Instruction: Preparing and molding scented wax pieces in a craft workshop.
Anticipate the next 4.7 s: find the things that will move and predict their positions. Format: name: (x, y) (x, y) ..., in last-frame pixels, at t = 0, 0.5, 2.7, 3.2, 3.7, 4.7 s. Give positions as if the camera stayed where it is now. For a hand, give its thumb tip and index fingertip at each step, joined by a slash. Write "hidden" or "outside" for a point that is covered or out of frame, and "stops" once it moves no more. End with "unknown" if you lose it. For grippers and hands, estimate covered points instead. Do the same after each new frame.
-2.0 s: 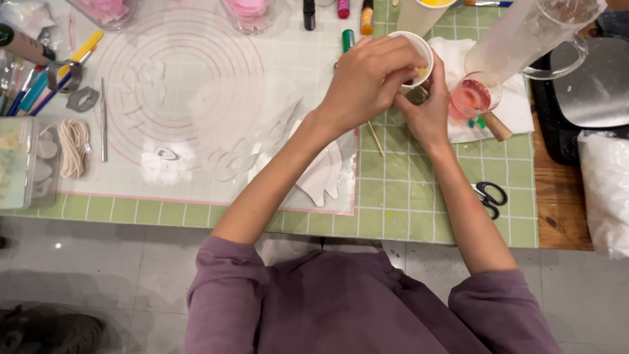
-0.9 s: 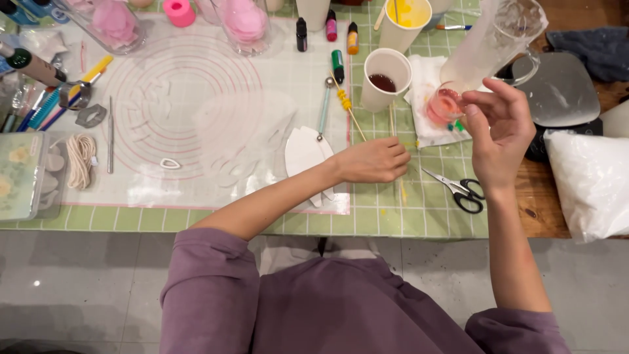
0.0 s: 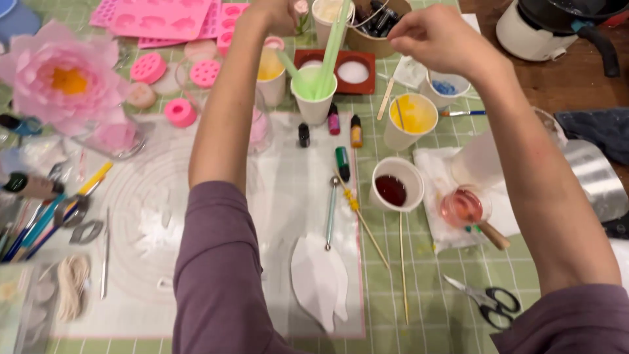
red silicone two-cavity mold: (335, 72) (336, 74) (374, 257) (452, 309) (440, 306) (445, 321)
pale pink wax disc: (313, 68) (314, 72) (355, 184) (437, 257) (421, 264) (430, 289)
pale pink wax disc: (353, 72) (355, 75) (394, 261) (460, 332) (454, 329) (454, 340)
left hand: (291, 34)/(291, 30) (302, 63)/(298, 56) unknown
right hand: (396, 43)/(393, 37) (389, 42)/(387, 33) (366, 201)/(361, 173) (440, 277)/(432, 265) (435, 290)/(423, 278) (460, 276)/(446, 276)

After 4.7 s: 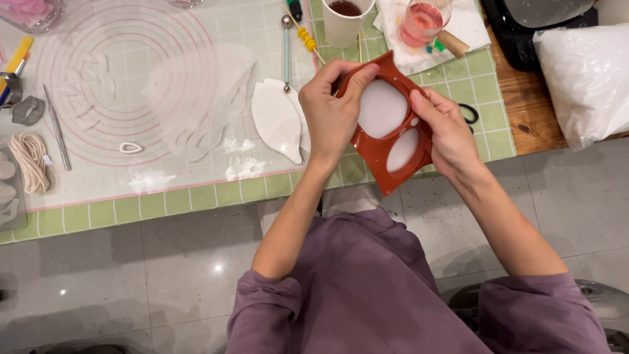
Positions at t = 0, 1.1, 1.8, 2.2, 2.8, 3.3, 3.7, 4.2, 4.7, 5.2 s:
red silicone two-cavity mold: (391, 126) (415, 125) (392, 111) (394, 96) (380, 102) (389, 112) (390, 120) (386, 130) (380, 124) (384, 129)
pale pink wax disc: (380, 108) (397, 102) (330, 114) (250, 108) (217, 66) (236, 22) (247, 17) (240, 28) stops
pale pink wax disc: (403, 149) (422, 148) hidden hidden (404, 130) (410, 142) (410, 149) (410, 149) (391, 147) (400, 152)
left hand: (371, 67)/(368, 68) (421, 132)/(387, 73) (364, 145)/(333, 80) (266, 131)/(264, 91) (201, 79)/(235, 49) (252, 39)/(224, 6) (262, 34)/(235, 1) (356, 96)/(370, 79) (350, 108)/(346, 80) (351, 104)/(343, 83)
right hand: (415, 96)/(401, 101) (444, 107)/(442, 117) (421, 95)/(411, 94) (422, 69)/(391, 61) (408, 69)/(380, 67) (423, 83)/(398, 80) (423, 89)/(397, 85) (415, 91)/(398, 94) (384, 101)/(385, 110) (393, 102)/(393, 111)

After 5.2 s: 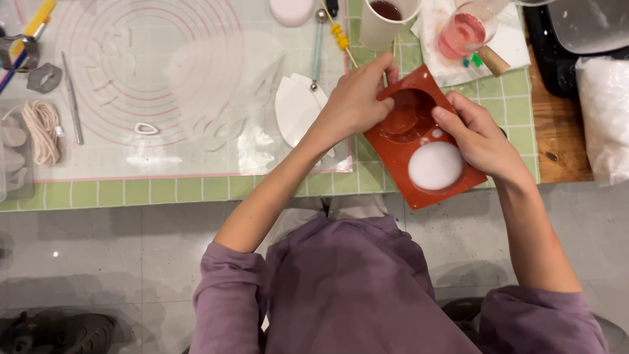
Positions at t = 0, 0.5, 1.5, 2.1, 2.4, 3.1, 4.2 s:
red silicone two-cavity mold: (423, 138) (434, 131) (514, 130) (453, 107) (442, 106) (434, 124) (448, 124)
pale pink wax disc: (435, 165) (440, 165) hidden (427, 146) (426, 140) (429, 145) (434, 175)
left hand: (392, 107)/(387, 83) (409, 92)/(409, 81) (458, 108)/(479, 94) (419, 120)/(417, 117) (412, 113)/(404, 126) (399, 107)/(410, 108) (415, 180)/(431, 164)
right hand: (438, 111)/(436, 120) (450, 107)/(438, 112) (513, 115)/(472, 117) (472, 105)/(459, 96) (461, 120)/(449, 115) (467, 123)/(441, 119) (478, 118)/(460, 110)

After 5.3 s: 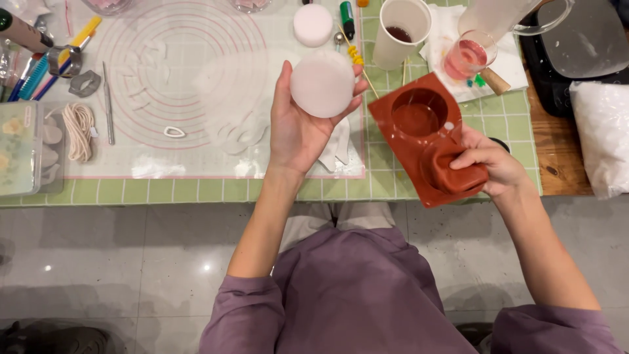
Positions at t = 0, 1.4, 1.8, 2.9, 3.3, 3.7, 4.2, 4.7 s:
red silicone two-cavity mold: (430, 140) (413, 140) stops
pale pink wax disc: (322, 85) (433, 136) (439, 104) (329, 49) (265, 9) (268, 13) (279, 2) (309, 7)
left hand: (278, 64)/(338, 56) (428, 152)/(461, 109) (440, 122)/(441, 67) (341, 57)/(331, 24) (272, 36)/outside (279, 43)/outside (291, 30)/outside (320, 36)/outside
right hand: (455, 165)/(432, 121) (468, 112)/(448, 115) (499, 131)/(502, 122) (434, 71)/(424, 57) (316, 46)/(311, 4) (313, 42)/outside (334, 43)/outside (366, 97)/(371, 33)

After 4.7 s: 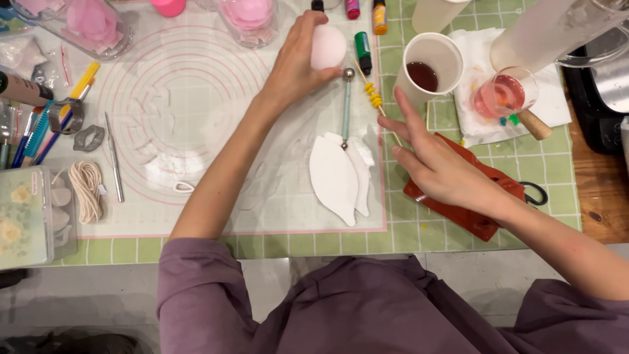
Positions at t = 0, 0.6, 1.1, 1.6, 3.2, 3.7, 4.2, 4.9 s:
red silicone two-cavity mold: (464, 192) (464, 192) (464, 192) (441, 206) outside outside outside outside
pale pink wax disc: (329, 59) (309, 70) (304, 61) (196, 40) outside outside outside outside
pale pink wax disc: (327, 44) (308, 53) (302, 45) (180, 18) outside outside outside outside
left hand: (340, 72)/(324, 17) (315, 81)/(295, 30) (312, 75)/(292, 23) (187, 38)/(193, 12) outside outside outside outside
right hand: (395, 153)/(398, 86) (409, 171)/(394, 124) (391, 194)/(391, 143) (409, 208)/(389, 138) outside outside outside outside

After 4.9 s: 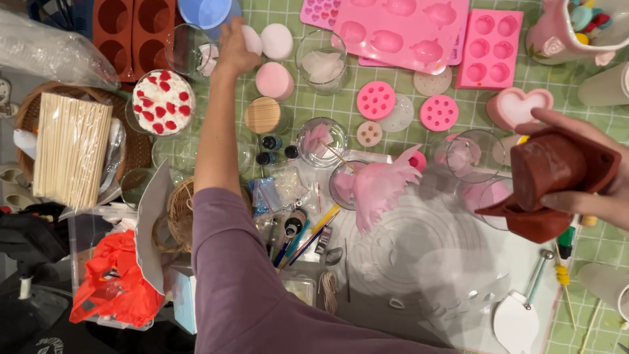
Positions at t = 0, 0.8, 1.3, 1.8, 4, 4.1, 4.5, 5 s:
red silicone two-cavity mold: (552, 182) (536, 157) (545, 158) (548, 156) (622, 157) outside outside outside
pale pink wax disc: (250, 41) (252, 59) (256, 69) stops
darker pink round wax piece: (273, 79) (273, 79) (286, 69) (283, 59) (321, 57) stops
left hand: (258, 59)/(239, 19) (249, 61)/(249, 33) (288, 83)/(279, 51) (290, 72)/(277, 48) (428, 32)/(439, 41) (572, 112)/(571, 122) outside (562, 114)/(578, 114)
right hand: (542, 199)/(538, 114) (531, 174)/(511, 97) (540, 174)/(522, 98) (540, 173)/(528, 96) (590, 186)/outside unknown

